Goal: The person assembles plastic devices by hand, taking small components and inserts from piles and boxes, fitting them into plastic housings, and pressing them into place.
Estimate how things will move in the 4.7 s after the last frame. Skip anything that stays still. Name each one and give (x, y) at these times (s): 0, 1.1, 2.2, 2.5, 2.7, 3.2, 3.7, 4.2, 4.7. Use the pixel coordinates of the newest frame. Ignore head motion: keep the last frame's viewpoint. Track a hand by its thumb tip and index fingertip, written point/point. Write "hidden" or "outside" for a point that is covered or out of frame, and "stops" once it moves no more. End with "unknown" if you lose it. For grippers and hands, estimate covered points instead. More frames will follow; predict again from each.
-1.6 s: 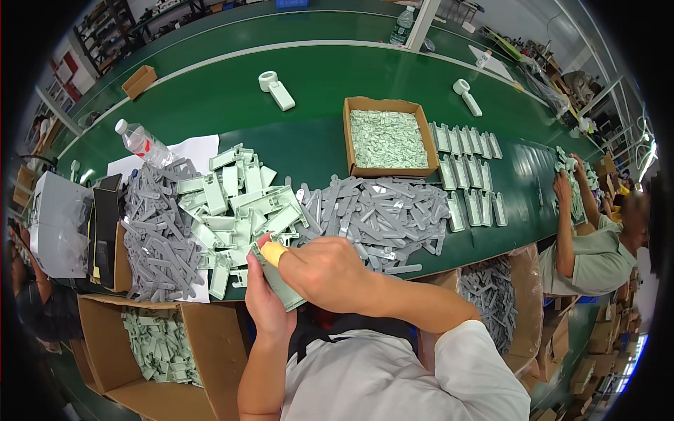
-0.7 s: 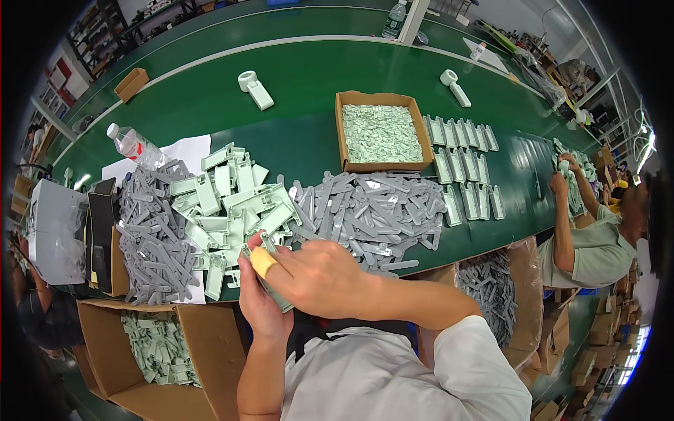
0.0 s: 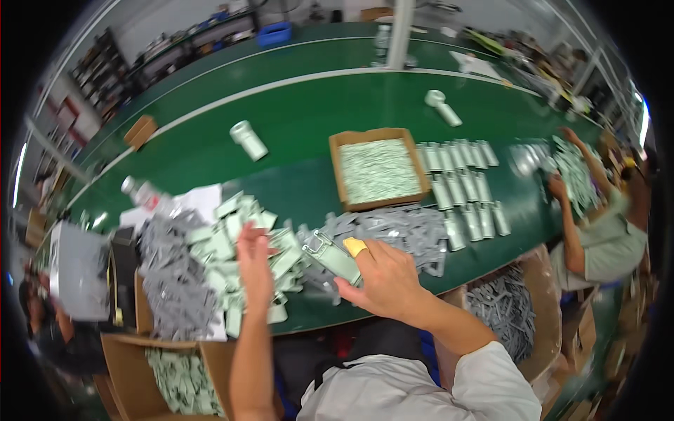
pale green plastic housing: (333, 259) (484, 183) (472, 198) (472, 198) (472, 198) (472, 198) (472, 198) hidden hidden
pale green plastic housing: hidden (193, 200) (303, 292) (265, 311) (264, 315) (262, 322) (262, 322) (267, 319) (267, 318)
gray plastic strip: hidden hidden hidden hidden (289, 292) (276, 296) (271, 293) (265, 300) (271, 292)
left hand: (259, 237)/(254, 220) (197, 206)/(191, 191) (308, 284)/(311, 281) (286, 304)/(284, 297) (276, 306)/(277, 296) (252, 316)/(251, 293) (252, 313)/(252, 292) (264, 315)/(258, 297) (260, 314)/(256, 294)
right hand: (339, 281)/(349, 248) (485, 189)/(493, 180) (353, 265)/(336, 257) (307, 304)/(300, 284) (286, 311)/(281, 298) (277, 309)/(269, 296) (273, 303)/(268, 290) (271, 308)/(271, 296) (273, 301)/(273, 289)

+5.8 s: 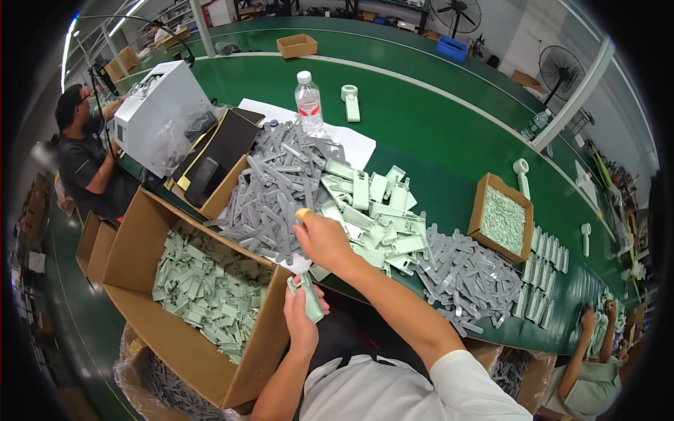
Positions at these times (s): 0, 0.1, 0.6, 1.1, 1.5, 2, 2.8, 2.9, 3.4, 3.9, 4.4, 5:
pale green plastic housing: (307, 298) (297, 303) (290, 288) (274, 276) (343, 282) (381, 288) (386, 263) (385, 262) (386, 267) (395, 280) (409, 281) (450, 280)
gray plastic strip: hidden hidden hidden (310, 272) (361, 285) (380, 283) (378, 263) (377, 263) (377, 268) hidden hidden hidden
left hand: (306, 290)/(305, 275) (301, 294)/(299, 280) (306, 285)/(296, 272) (294, 267)/(273, 245) (318, 260)/(322, 237) (355, 277)/(360, 249) (392, 281)/(371, 240) (393, 281)/(371, 241) (381, 270)/(368, 242) (396, 269)/(390, 243) (416, 276)/(407, 256) (464, 281)/(450, 250)
right hand: (297, 229)/(302, 220) (288, 222)/(295, 211) (289, 216)/(299, 204) (328, 276)/(321, 257) (360, 293)/(359, 264) (380, 297)/(386, 271) (391, 304)/(402, 274) (394, 301)/(405, 274) (398, 295)/(407, 279) (494, 232)/(491, 226) (492, 218)/(490, 210) (468, 283)/(468, 260)

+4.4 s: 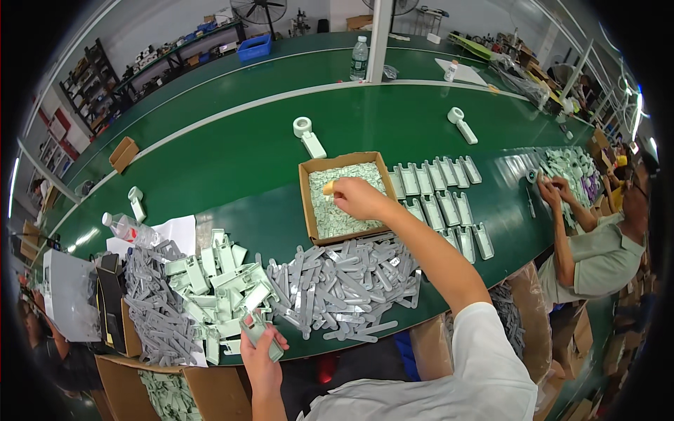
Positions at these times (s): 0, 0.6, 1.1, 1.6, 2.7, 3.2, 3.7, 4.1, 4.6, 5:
pale green plastic housing: (263, 337) (262, 341) (245, 358) (228, 366) (469, 210) (471, 202) (476, 206) stops
pale green plastic housing: hidden hidden hidden hidden hidden hidden (186, 275) (231, 330) (253, 334) (245, 352)
gray plastic strip: hidden hidden hidden hidden hidden hidden hidden (382, 229) (277, 329) (253, 328)
small pale green insert: hidden (278, 326) (216, 340) (217, 344) hidden hidden hidden hidden hidden hidden
left hand: (269, 328)/(257, 311) (279, 332)/(260, 301) (220, 340)/(237, 323) (217, 348)/(234, 333) (203, 270)/(184, 247) (187, 267)/(168, 247) (188, 271)/(184, 259) (231, 319)/(226, 304) (271, 332)/(254, 308) (226, 340)/(231, 320)
right hand: (341, 200)/(335, 193) (286, 331)/(269, 311) (240, 345)/(219, 337) (238, 360)/(220, 347) (464, 220)/(479, 207) (471, 207)/(481, 200) (404, 235)/(401, 229) (397, 234)/(394, 226) (292, 340)/(279, 325) (256, 342)/(253, 324)

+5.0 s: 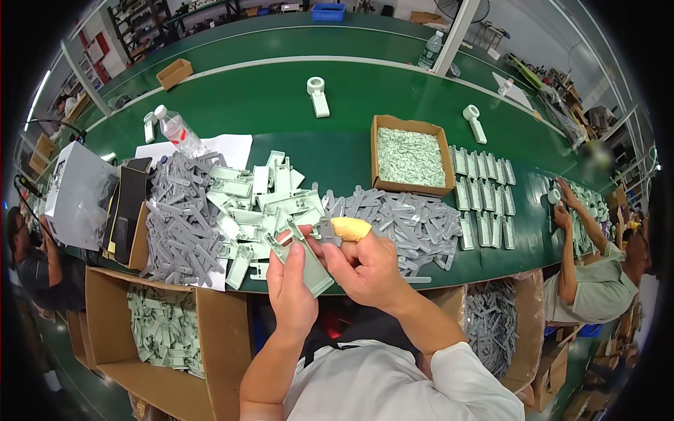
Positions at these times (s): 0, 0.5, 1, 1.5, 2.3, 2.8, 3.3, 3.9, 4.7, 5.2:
pale green plastic housing: (305, 263) (305, 261) (311, 261) (251, 292) (202, 306) (232, 305) (245, 285) (258, 278) (271, 268) (279, 264)
gray plastic strip: hidden hidden hidden hidden (202, 269) (252, 302) (241, 290) (258, 277) (268, 274) (276, 269)
left hand: (290, 244)/(298, 226) (298, 248)/(305, 228) (308, 250)/(310, 230) (242, 280)/(244, 268) (212, 290)/(198, 282) (253, 302)/(237, 280) (231, 289)/(233, 257) (252, 281)/(254, 256) (284, 279)/(261, 248) (277, 269)/(268, 249)
right hand: (325, 251)/(331, 229) (321, 249)/(329, 227) (325, 249)/(328, 232) (246, 256)/(248, 244) (205, 273)/(202, 257) (268, 310)/(255, 298) (257, 290)/(243, 270) (272, 292)/(255, 270) (296, 297)/(287, 272) (307, 285)/(303, 265)

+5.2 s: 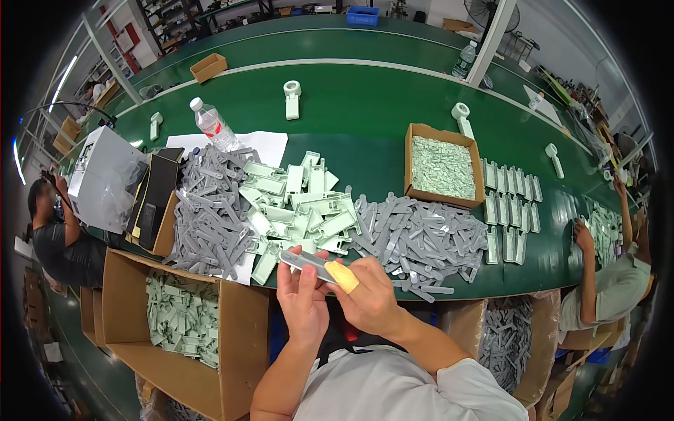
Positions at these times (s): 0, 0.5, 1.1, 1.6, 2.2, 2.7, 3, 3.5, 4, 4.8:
pale green plastic housing: (310, 263) (337, 259) (332, 302) (330, 304) (349, 255) (341, 281) (338, 289) (332, 288) (337, 272) (531, 245)
gray plastic strip: (306, 267) (334, 262) hidden hidden hidden hidden hidden hidden hidden hidden
small pale green insert: hidden hidden hidden hidden (411, 183) (355, 251) (346, 255) (333, 261) (321, 242) hidden
left hand: (308, 267)/(299, 247) (340, 261)/(328, 238) (321, 276)/(340, 270) (336, 286)/(343, 277) (371, 255)/(354, 232) (330, 263)/(342, 243) (304, 264)/(333, 252) (303, 268)/(335, 257) (302, 256)/(333, 244) (309, 178)/(294, 160)
right hand: (336, 286)/(334, 266) (353, 281)/(354, 260) (426, 179)/(424, 175) (427, 176)/(426, 169) (419, 180)/(415, 166) (363, 269)/(362, 246) (339, 276)/(332, 261) (343, 283)/(341, 270) (348, 287)/(359, 256) (529, 248)/(538, 246)

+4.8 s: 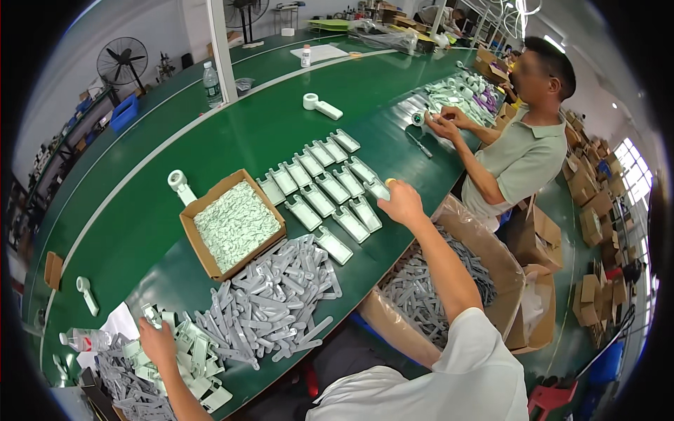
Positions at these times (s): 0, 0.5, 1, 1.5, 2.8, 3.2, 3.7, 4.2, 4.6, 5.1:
pale green plastic housing: (154, 319) (122, 316) (139, 355) (193, 336) (200, 410) (198, 409) (197, 412) (202, 420) outside outside
gray plastic strip: hidden hidden hidden (236, 281) (191, 387) (188, 388) (186, 399) hidden hidden hidden
left hand: (163, 322)/(144, 318) (129, 312)/(119, 311) (141, 344)/(136, 338) (209, 327)/(202, 320) (181, 408)/(173, 388) (182, 406)/(173, 388) (185, 412)/(183, 395) (189, 418)/(189, 412) outside outside
right hand: (380, 200)/(389, 188) (361, 210)/(367, 197) (296, 256)/(300, 240) (223, 259)/(220, 243) (203, 399)/(188, 386) (200, 398)/(183, 386) (199, 407)/(187, 396) (192, 412)/(190, 403) (155, 389)/(152, 383) outside

